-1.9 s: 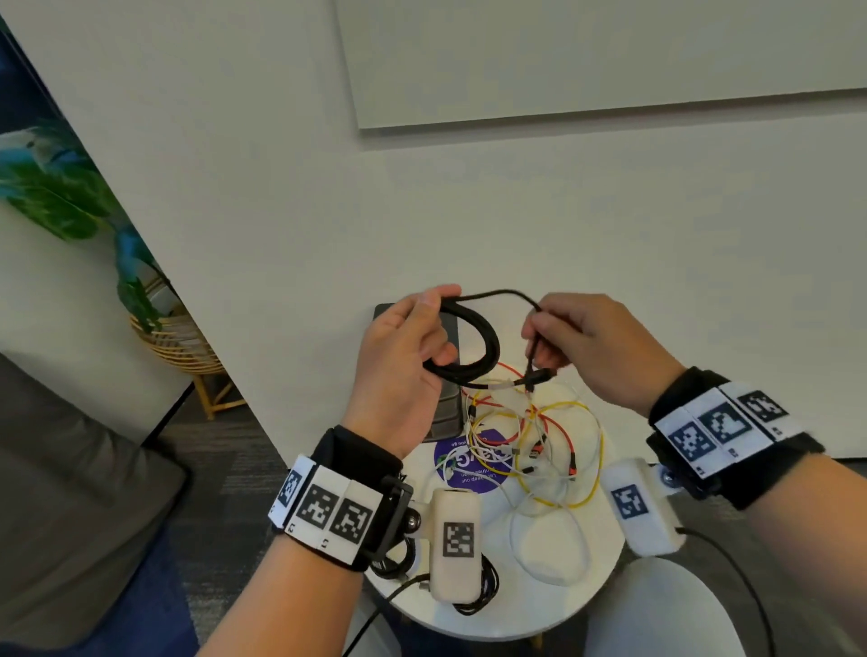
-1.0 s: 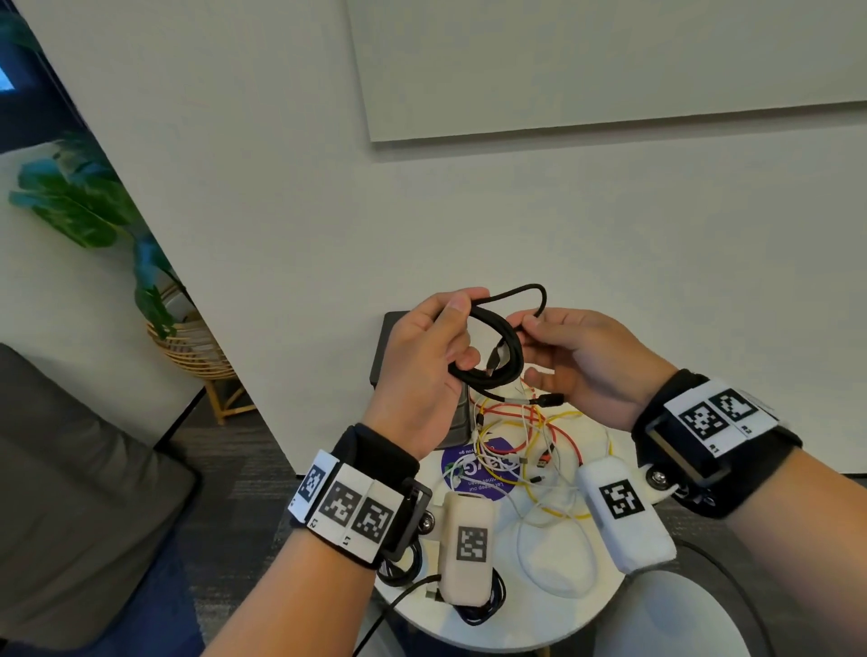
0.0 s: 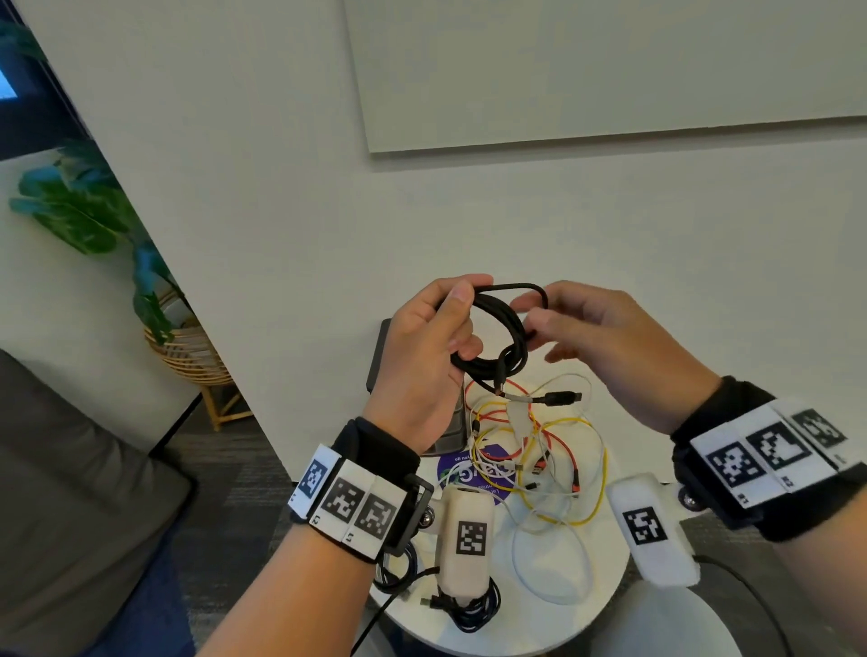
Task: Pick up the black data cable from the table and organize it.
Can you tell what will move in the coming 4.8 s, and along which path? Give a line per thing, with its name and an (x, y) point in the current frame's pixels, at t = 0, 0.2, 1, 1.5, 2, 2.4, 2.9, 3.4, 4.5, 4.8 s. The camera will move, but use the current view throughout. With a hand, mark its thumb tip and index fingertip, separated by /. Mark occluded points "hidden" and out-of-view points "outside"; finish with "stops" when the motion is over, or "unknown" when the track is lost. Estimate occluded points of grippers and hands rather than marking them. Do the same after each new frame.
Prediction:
black data cable: (493, 339) (494, 338) (504, 351) (499, 366) (502, 379) (496, 353) (483, 349) (470, 356) (484, 340) (481, 358)
left hand: (460, 291)/(487, 286) (460, 291)/(487, 286) (480, 304)/(509, 305) (483, 320)/(509, 323) (479, 339)/(507, 325) (512, 368)/(499, 331) (467, 325)/(474, 304) (440, 332)/(458, 322) (462, 326)/(485, 330) (464, 339)/(483, 315)
right hand: (530, 315)/(515, 309) (518, 329)/(494, 313) (511, 358)/(508, 361) (506, 357)/(485, 338) (512, 370)/(516, 376) (517, 352)/(515, 353) (493, 341)/(483, 353) (494, 419)/(504, 426) (482, 350)/(515, 316) (483, 372)/(474, 373)

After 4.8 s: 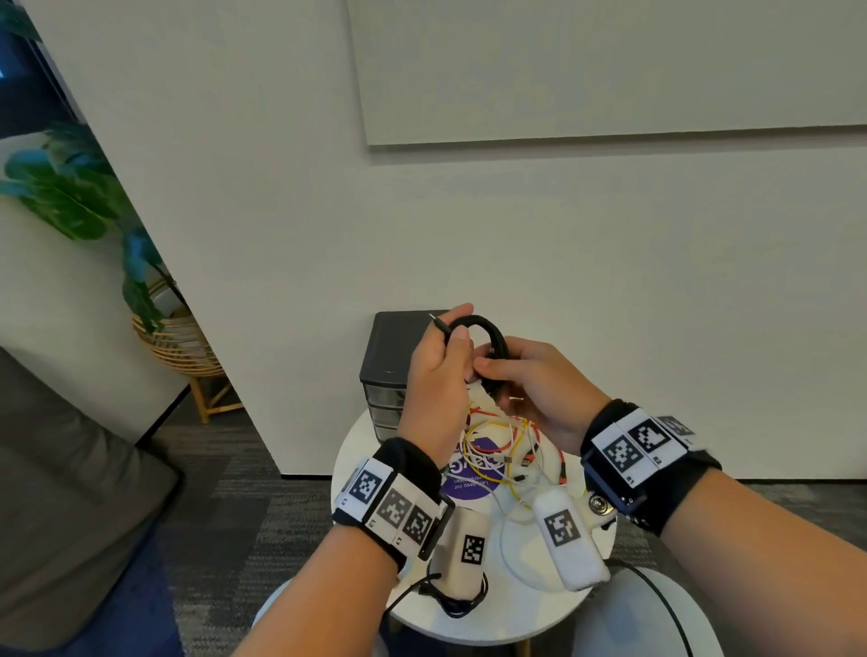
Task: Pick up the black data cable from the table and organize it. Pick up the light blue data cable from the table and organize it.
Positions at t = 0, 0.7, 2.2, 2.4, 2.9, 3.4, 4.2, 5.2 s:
black data cable: (474, 350) (445, 431) (400, 467) (412, 472) (426, 478) (418, 469) (425, 484) (440, 490)
white data cable: (493, 469) (493, 469) (477, 465) (507, 447) (495, 465) (492, 461) (494, 463) (518, 456)
left hand: (458, 330)/(477, 307) (426, 395)/(447, 380) (400, 447)/(400, 437) (413, 451)/(415, 448) (420, 460)/(419, 456) (405, 444)/(406, 452) (423, 455)/(415, 432) (446, 418)/(452, 410)
right hand: (475, 362)/(467, 364) (463, 457)/(464, 461) (484, 455)/(494, 468) (515, 407)/(518, 425) (485, 484)/(495, 476) (507, 456)/(512, 464) (513, 463)/(501, 464) (599, 468)/(604, 468)

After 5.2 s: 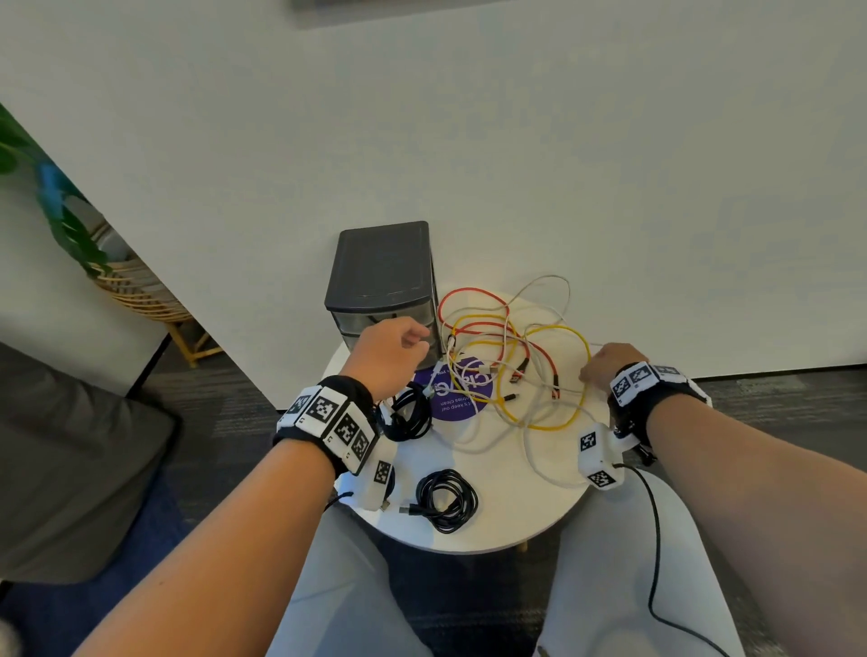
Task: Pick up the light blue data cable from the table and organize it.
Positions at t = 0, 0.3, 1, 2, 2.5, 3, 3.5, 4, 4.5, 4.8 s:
white data cable: (508, 373) (514, 348) (459, 137) (513, 221) (484, 180) (408, 251) (423, 203) (414, 254) (418, 281) (404, 274)
left hand: (424, 340)/(431, 331) (436, 336)/(438, 314) (476, 257)/(511, 263) (442, 222)/(472, 199) (434, 214)/(449, 261) (389, 170)/(406, 149) (414, 160)/(480, 194) (415, 249)/(445, 214) (420, 261)/(432, 216) (411, 280)/(413, 229)
right hand: (591, 377)/(597, 377) (599, 315)/(585, 322) outside (597, 209)/(575, 224) (529, 152)/(551, 204) (431, 290)/(449, 331) (465, 159)/(471, 212) (446, 160)/(446, 207) (448, 307)/(466, 343) (427, 319)/(447, 327)

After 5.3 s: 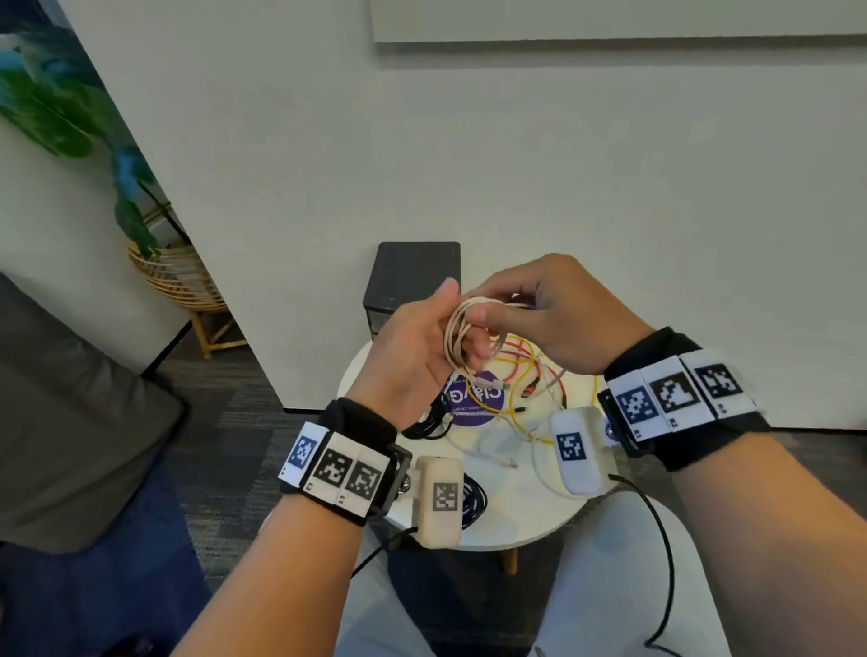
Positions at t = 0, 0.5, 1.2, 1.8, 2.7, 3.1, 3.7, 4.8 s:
white data cable: (473, 336) (478, 383) (508, 373) (461, 348) (493, 333) (471, 345) (492, 334) (488, 308)
left hand: (456, 287)/(497, 318) (466, 345)/(500, 346) (497, 332)/(518, 361) (456, 315)/(480, 317) (469, 306)/(501, 318) (453, 300)/(468, 318) (477, 303)/(480, 305) (466, 273)/(486, 269)
right hand: (472, 307)/(463, 311) (477, 333)/(476, 336) (517, 315)/(522, 320) (480, 379)/(486, 401) (511, 291)/(478, 297) (483, 321)/(464, 334) (525, 319)/(523, 332) (515, 305)/(517, 265)

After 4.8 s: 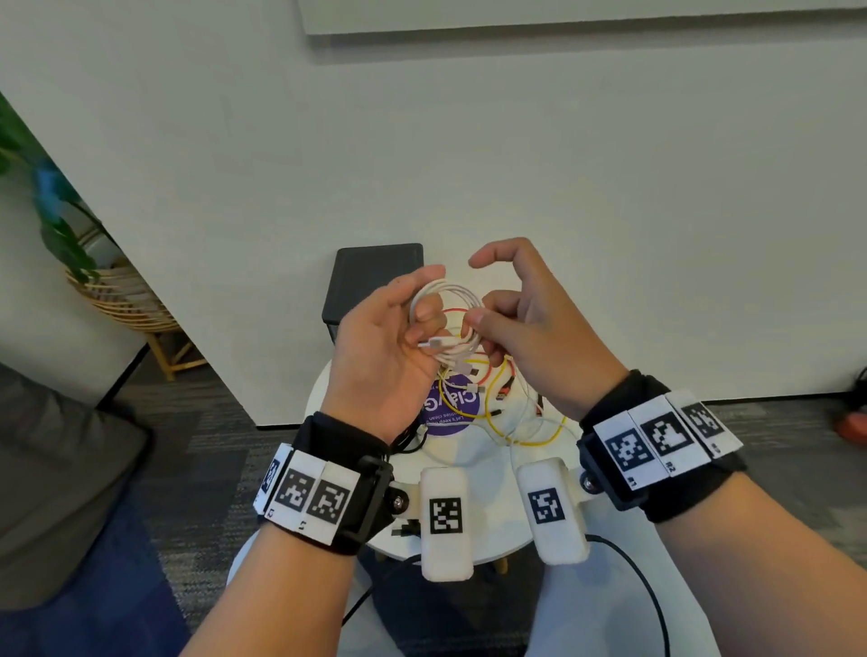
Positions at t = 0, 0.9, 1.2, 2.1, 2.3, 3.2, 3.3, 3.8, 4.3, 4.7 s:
white data cable: (447, 320) (462, 263) (467, 263) (451, 258) (454, 248) (468, 248) (460, 246) (464, 259) (465, 271) (458, 290)
left hand: (420, 285)/(442, 278) (478, 255)/(464, 195) (475, 243)/(479, 205) (421, 240)/(435, 220) (421, 230)/(433, 213) (434, 226)/(447, 212) (428, 228)/(438, 211) (435, 242)/(447, 225) (445, 252)/(463, 240) (433, 256)/(456, 256)
right hand: (475, 315)/(474, 271) (474, 270)/(493, 245) (478, 269)/(500, 247) (460, 316)/(464, 330) (444, 295)/(457, 317) (467, 245)/(488, 250) (464, 252)/(485, 268) (448, 267)/(469, 247) (455, 269)/(456, 284) (474, 290)/(453, 296)

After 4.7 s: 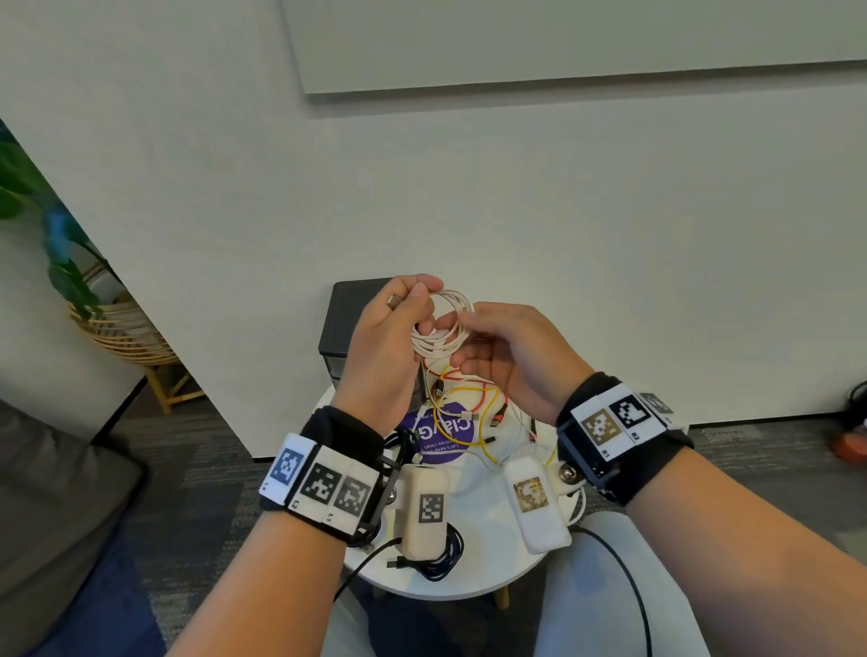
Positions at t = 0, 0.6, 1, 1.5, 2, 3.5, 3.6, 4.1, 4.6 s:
white data cable: (442, 325) (414, 362) (412, 384) (424, 430) (429, 489) (420, 501) stops
light blue-gray data cable: (512, 439) (512, 439) (512, 439) (512, 439) (512, 439) (539, 394) (543, 341) (566, 98) (641, 47)
left hand: (421, 291)/(442, 292) (376, 303)/(417, 330) (379, 319)/(411, 345) (417, 395)/(415, 391) (418, 473)/(408, 461) (454, 401)/(455, 381) (479, 386)/(477, 352) (480, 292)/(489, 304) (440, 292)/(451, 313)
right hand: (461, 323)/(441, 328) (431, 381)/(438, 383) (420, 414)/(431, 412) (440, 418)/(442, 425) (445, 478)/(450, 476) (535, 380)/(543, 399) (536, 333)/(538, 353) (578, 88)/(547, 114) (699, 20)/(656, 35)

